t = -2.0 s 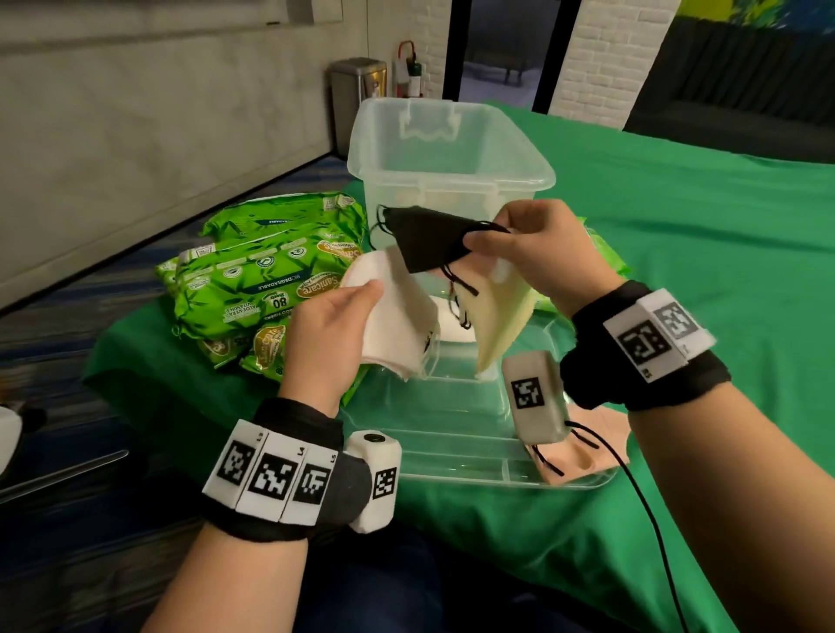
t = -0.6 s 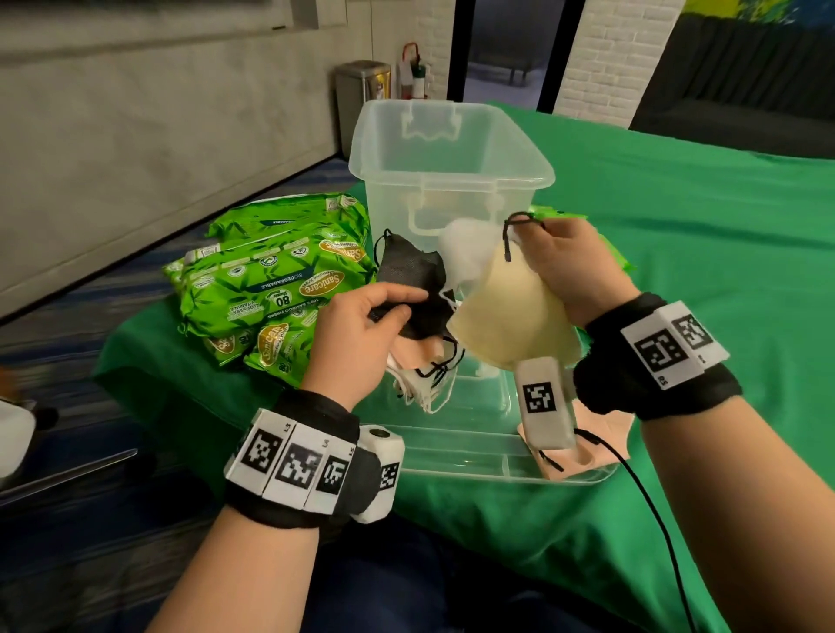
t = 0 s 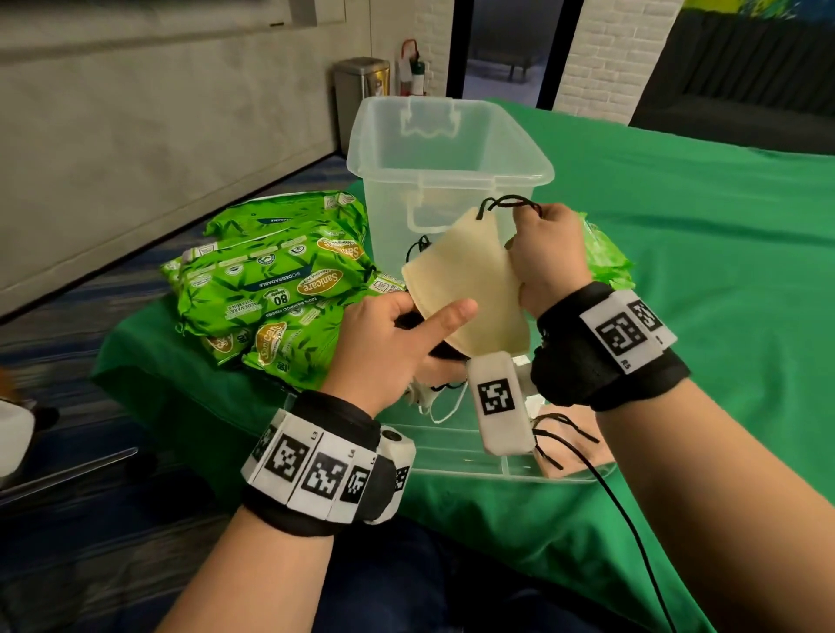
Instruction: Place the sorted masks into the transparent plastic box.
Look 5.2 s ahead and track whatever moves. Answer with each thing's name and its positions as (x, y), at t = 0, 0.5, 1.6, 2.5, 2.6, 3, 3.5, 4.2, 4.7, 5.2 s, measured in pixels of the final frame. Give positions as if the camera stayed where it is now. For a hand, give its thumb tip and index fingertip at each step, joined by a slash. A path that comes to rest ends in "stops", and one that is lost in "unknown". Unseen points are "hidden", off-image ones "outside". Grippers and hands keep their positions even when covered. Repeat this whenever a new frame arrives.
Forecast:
stack of face masks: (431, 352) (426, 355) (420, 333) (417, 320) (418, 308) (418, 315) (427, 319) (430, 309) (434, 314) (437, 312)
black face mask: (411, 279) (411, 281) (428, 320) (448, 277) (473, 251) (422, 263) (432, 300) (451, 299) (444, 314) (447, 307)
pale yellow face mask: (467, 281) (454, 311) (480, 341) (486, 310) (509, 281) hidden hidden hidden hidden hidden
left hand: (470, 301)/(454, 337) (428, 316)/(426, 317) (428, 326)/(435, 289) (408, 313)/(417, 255) (399, 310)/(403, 253) (393, 244)/(418, 277) (409, 296)/(414, 264) (415, 293)/(417, 276) (423, 307)/(423, 272) (429, 302)/(423, 254)
right hand: (511, 207)/(513, 220) (422, 284)/(395, 263) (436, 298)/(442, 279) (467, 261)/(484, 257) (509, 223)/(529, 224) (414, 310)/(425, 304) (441, 262)/(444, 227) (458, 273)/(465, 247) (437, 285)/(448, 240) (441, 264)/(472, 252)

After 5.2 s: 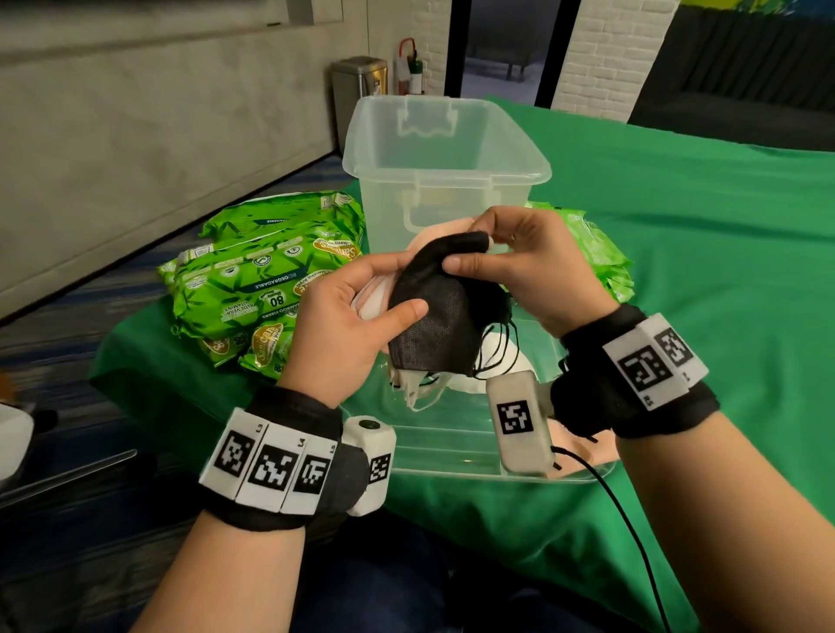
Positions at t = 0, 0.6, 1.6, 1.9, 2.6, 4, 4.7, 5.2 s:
stack of face masks: (433, 313) (422, 295) (423, 293) (413, 308) (397, 286) (378, 306) (385, 323) (390, 319)
black face mask: (444, 308) (493, 248) (423, 288) (410, 303) (397, 282) (375, 304) hidden hidden
white face mask: (498, 362) (498, 362) (498, 362) (498, 362) (498, 362) (460, 319) (413, 318) (442, 319)
left hand: (425, 303)/(418, 255) (389, 286)/(387, 261) (366, 256)/(388, 272) (388, 278)/(374, 271) (382, 287)/(389, 263) (365, 304)/(371, 277) (380, 285)/(384, 287) (388, 294)/(390, 273)
right hand: (438, 264)/(468, 252) (518, 211)/(543, 164) (439, 238)/(437, 231) (404, 269)/(425, 221) (457, 321)/(452, 273) (470, 291)/(475, 278) (445, 307)/(412, 286) (469, 270)/(449, 218)

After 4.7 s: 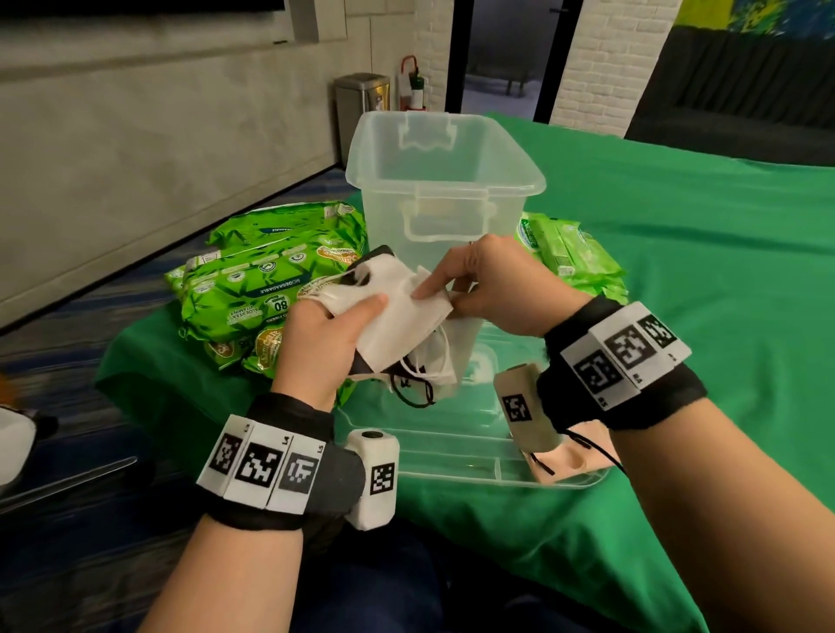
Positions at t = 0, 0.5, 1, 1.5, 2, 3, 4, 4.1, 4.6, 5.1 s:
stack of face masks: (385, 326) (390, 323) (381, 322) (400, 302) (392, 316) (407, 331) (394, 314) (394, 314) (386, 313) (386, 314)
black face mask: hidden hidden (378, 322) (404, 285) (389, 310) hidden hidden hidden hidden hidden
white face mask: (411, 317) (438, 316) (463, 300) (460, 345) (490, 385) (428, 303) (406, 316) (408, 316) (415, 321) (505, 234)
left hand: (380, 290)/(384, 291) (388, 299)/(390, 278) (387, 294)/(387, 274) (417, 310)/(429, 297) (398, 280)/(405, 285) (409, 294)/(407, 292) (391, 298)/(398, 275) (391, 298)/(394, 277) (383, 297)/(385, 280) (380, 275)/(399, 282)
right hand: (443, 311)/(411, 291) (465, 275)/(446, 226) (487, 295)/(483, 263) (445, 310)/(462, 269) (452, 341)/(452, 287) (459, 268)/(478, 253) (458, 314)/(462, 273) (478, 290)/(460, 254) (489, 320)/(461, 292) (505, 226)/(535, 233)

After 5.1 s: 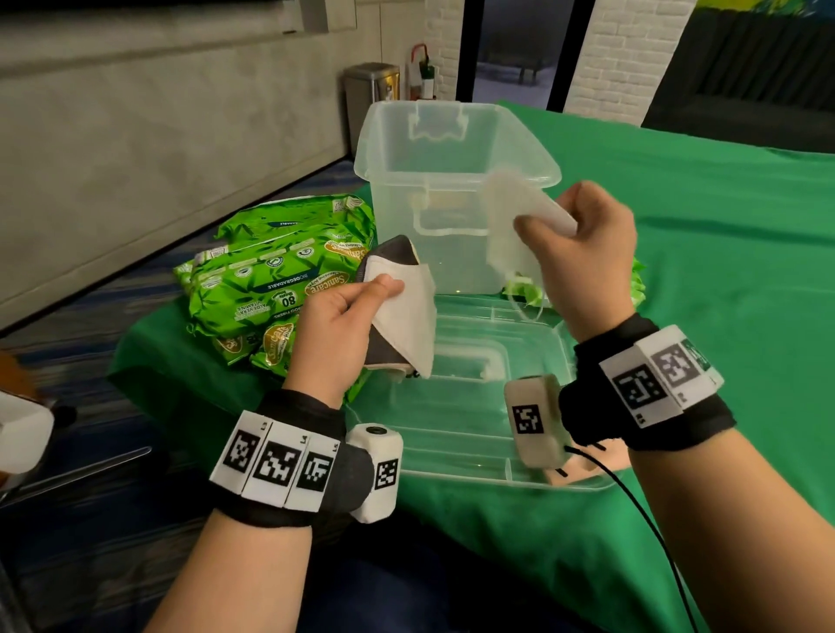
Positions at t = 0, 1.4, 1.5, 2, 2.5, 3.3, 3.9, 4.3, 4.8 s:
stack of face masks: (395, 311) (421, 332) (421, 331) (416, 321) (412, 326) (422, 320) (416, 299) (436, 310) (453, 342)
white face mask: (519, 228) (451, 338) (451, 338) (444, 345) (464, 286) (418, 317) (411, 295) (431, 306) (448, 337)
pink face mask: (590, 462) (590, 462) (590, 462) (590, 462) (590, 462) (590, 462) (590, 462) (590, 462) (598, 438)
left hand: (389, 271)/(409, 278) (440, 327)/(423, 263) (438, 324)/(424, 263) (439, 319)/(426, 244) (399, 299)/(415, 268) (389, 279)/(421, 249) (383, 284)/(393, 261) (402, 294)/(422, 279) (425, 315)/(451, 306)
right hand: (519, 220)/(551, 226) (424, 302)/(431, 274) (425, 302)/(428, 276) (427, 308)/(448, 291) (480, 250)/(506, 236) (420, 277)/(441, 225) (473, 336)/(454, 304) (528, 345)/(516, 315) (587, 416)/(565, 382)

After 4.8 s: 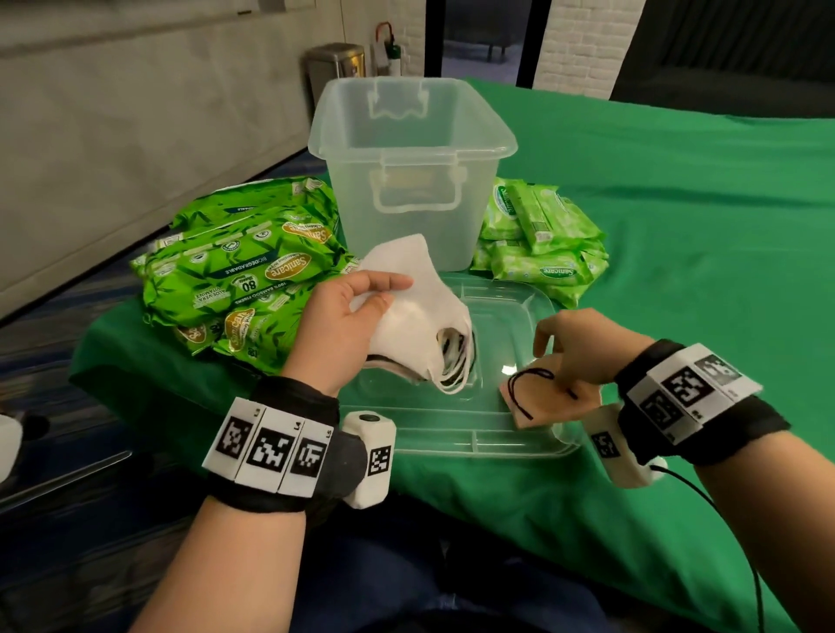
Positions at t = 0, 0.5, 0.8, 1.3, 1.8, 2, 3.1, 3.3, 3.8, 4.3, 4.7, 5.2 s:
stack of face masks: (415, 316) (448, 347) (445, 338) (430, 310) (420, 296) (428, 285) (405, 262) (404, 260) (436, 284) hidden hidden hidden
pink face mask: (551, 394) (452, 344) (440, 337) (409, 297) (402, 286) (418, 272) (359, 277) (360, 260) (440, 220) hidden hidden hidden
left hand: (386, 291)/(410, 280) (478, 301)/(469, 308) (456, 342)/(455, 307) (423, 273)/(425, 273) (415, 271)/(390, 203) (380, 244)/(377, 219) (385, 269)/(388, 234) (384, 261)/(391, 230) (419, 265)/(431, 244) unknown
right hand: (552, 381)/(532, 350) (445, 308)/(437, 297) (433, 321)/(441, 271) (443, 267)/(466, 289) (426, 285)/(437, 260) (439, 268)/(441, 282) (475, 334)/(468, 295) (474, 325)/(466, 259) (444, 294)/(422, 257) unknown

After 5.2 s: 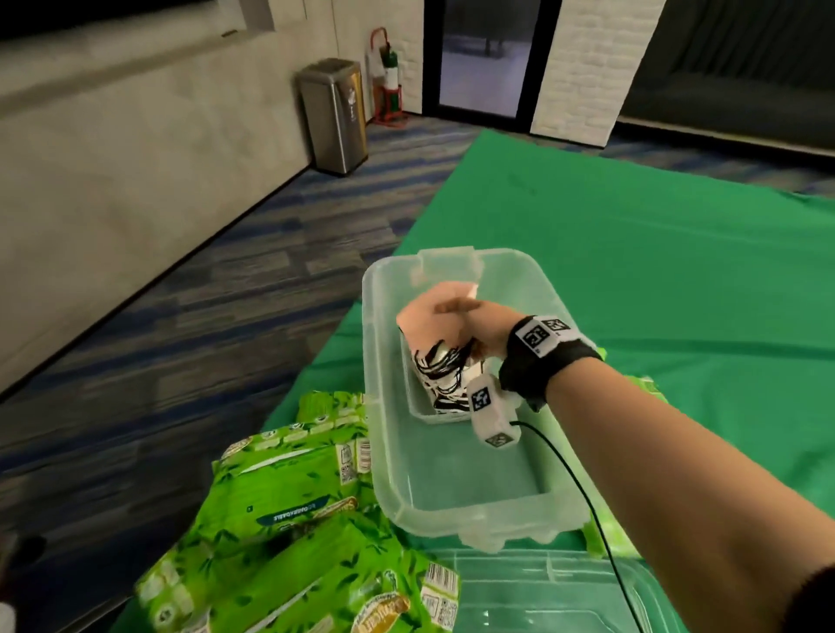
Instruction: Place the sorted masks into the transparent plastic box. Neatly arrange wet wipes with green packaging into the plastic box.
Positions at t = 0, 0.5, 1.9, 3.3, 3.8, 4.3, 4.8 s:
stack of face masks: hidden hidden hidden (108, 419) (123, 370) (126, 321) (245, 296)
pink face mask: hidden hidden hidden (82, 392) (103, 344) (104, 296) (229, 273)
small clear plastic tub: (441, 381) (441, 381) hidden (130, 424) (150, 377) (148, 331) (259, 305)
green wet wipes pack: (280, 587) (280, 587) (280, 587) (264, 610) (270, 586) (214, 585) (463, 316)

